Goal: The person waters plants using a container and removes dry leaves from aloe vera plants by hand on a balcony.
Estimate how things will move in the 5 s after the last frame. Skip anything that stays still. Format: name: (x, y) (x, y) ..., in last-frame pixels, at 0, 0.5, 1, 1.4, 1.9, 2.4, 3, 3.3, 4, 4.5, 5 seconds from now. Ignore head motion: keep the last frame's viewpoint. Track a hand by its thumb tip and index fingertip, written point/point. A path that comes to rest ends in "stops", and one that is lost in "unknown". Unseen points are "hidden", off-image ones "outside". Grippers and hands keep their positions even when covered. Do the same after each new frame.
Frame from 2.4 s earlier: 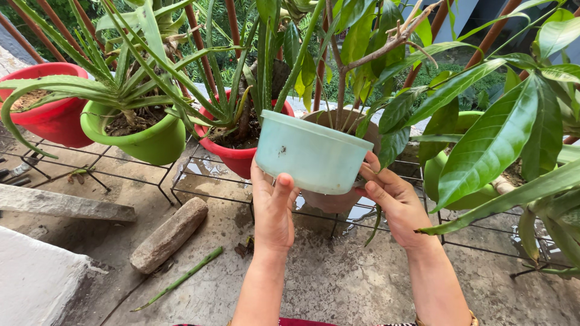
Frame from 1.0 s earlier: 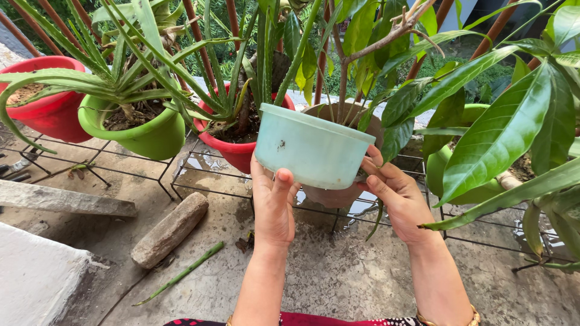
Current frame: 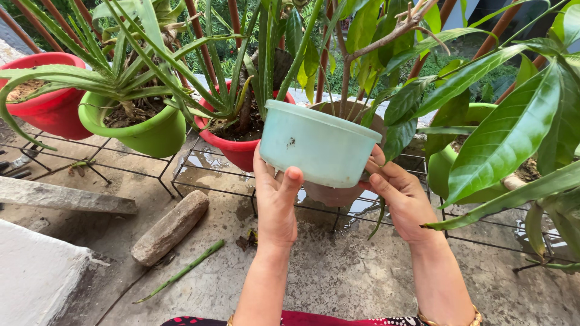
light blue plastic container: (319, 145) (319, 144) (318, 143) (318, 144) (317, 143) (316, 144) (317, 143) (317, 143) (318, 141) (324, 131) (330, 127)
left hand: (293, 172)/(273, 133) (289, 172)/(271, 129) (300, 177)/(263, 132) (308, 177)/(263, 134) (305, 176)/(264, 134) (303, 176)/(264, 134) (303, 176)/(265, 132) (303, 176)/(265, 132) (306, 180)/(259, 136) (309, 173)/(258, 134) (315, 176)/(265, 131)
right hand: (375, 177)/(365, 157) (375, 178)/(366, 165) (376, 177)/(367, 165) (375, 177)/(364, 161) (372, 177)/(363, 155) (371, 177)/(363, 157) (372, 176)/(364, 157) (372, 176)/(363, 157) (374, 176)/(366, 163) (380, 174)/(376, 165) (385, 173)/(386, 154)

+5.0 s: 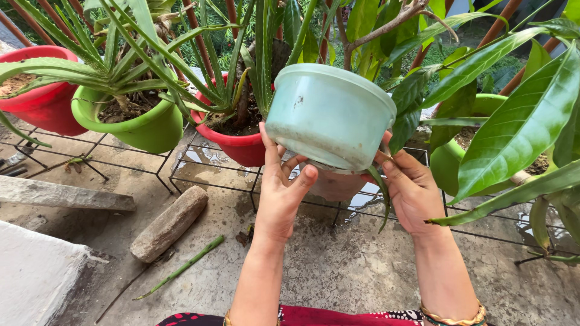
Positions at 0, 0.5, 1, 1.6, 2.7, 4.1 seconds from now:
light blue plastic container: (331, 118) (334, 114) (339, 109) (345, 102) (347, 100) (355, 103)
left hand: (315, 170)/(263, 123) (317, 169)/(269, 122) (321, 171)/(274, 121) (328, 174)/(283, 120) (292, 149)/(284, 120) (296, 158)/(289, 122)
right hand: (388, 165)/(389, 146) (393, 162)/(390, 137) (397, 161)/(394, 135) (405, 158)/(402, 134) (408, 158)/(404, 134) (425, 159)/(421, 142)

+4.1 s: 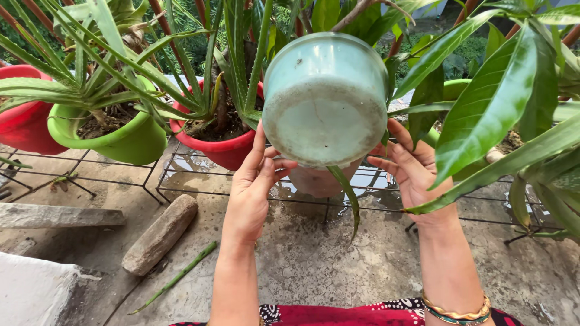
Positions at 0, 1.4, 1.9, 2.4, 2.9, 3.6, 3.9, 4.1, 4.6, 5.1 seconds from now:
light blue plastic container: (325, 100) (293, 166) (283, 182) (223, 210) (171, 209) (166, 219) (177, 233) (176, 229) (155, 221) (111, 252)
left hand: (271, 158)/(263, 123) (204, 154)/(251, 133) (194, 165)/(237, 137) (154, 205)/(172, 178) (86, 205)/(116, 193) (132, 230)/(145, 224) (154, 245)/(151, 245) (157, 248)/(160, 247) (138, 250)/(144, 244) (95, 286)/(94, 279)
right hand: (398, 149)/(393, 133) (359, 172)/(359, 139) (351, 173)/(341, 150) (342, 199)/(340, 170) (341, 226)/(360, 195) (328, 227)/(336, 205) (329, 225)/(338, 202) stops

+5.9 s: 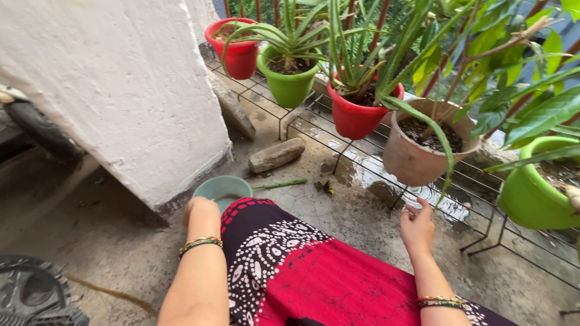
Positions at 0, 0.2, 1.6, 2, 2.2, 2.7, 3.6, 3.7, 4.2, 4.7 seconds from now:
light blue plastic container: (222, 198) (221, 197) (227, 182) stops
left hand: (205, 207)/(196, 213) (206, 210)/(197, 217) (339, 120)/(338, 119) (337, 114)/(337, 115) (338, 120)/(339, 121) stops
right hand: (404, 210)/(419, 200) (405, 210)/(420, 200) (371, 186)/(371, 174) (423, 88)/(430, 74) (412, 95)/(413, 87) (407, 99)/(419, 81) (436, 98)/(440, 93) (436, 99)/(440, 95) (418, 91)/(424, 84) (417, 83)/(428, 61)

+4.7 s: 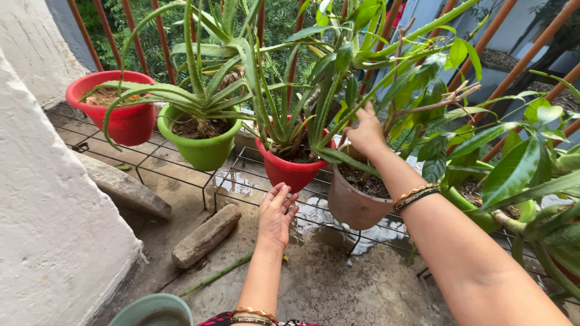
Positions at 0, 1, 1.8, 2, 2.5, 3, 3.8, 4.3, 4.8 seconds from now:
left hand: (285, 188)/(284, 184) (287, 188)/(286, 184) (309, 202)/(305, 190) (329, 209)/(324, 192) (378, 238)/(383, 223) (359, 227)/(361, 224) (338, 214)/(341, 212) (414, 250)/(412, 210) (428, 256)/(430, 251)
right hand: (347, 129)/(351, 106) (386, 158)/(385, 146) (511, 182)/(535, 156) (495, 192)/(505, 178) (386, 244)/(389, 232) (408, 258)/(423, 243) (501, 246)/(541, 246) (508, 262)/(502, 242) (467, 251)/(483, 235)

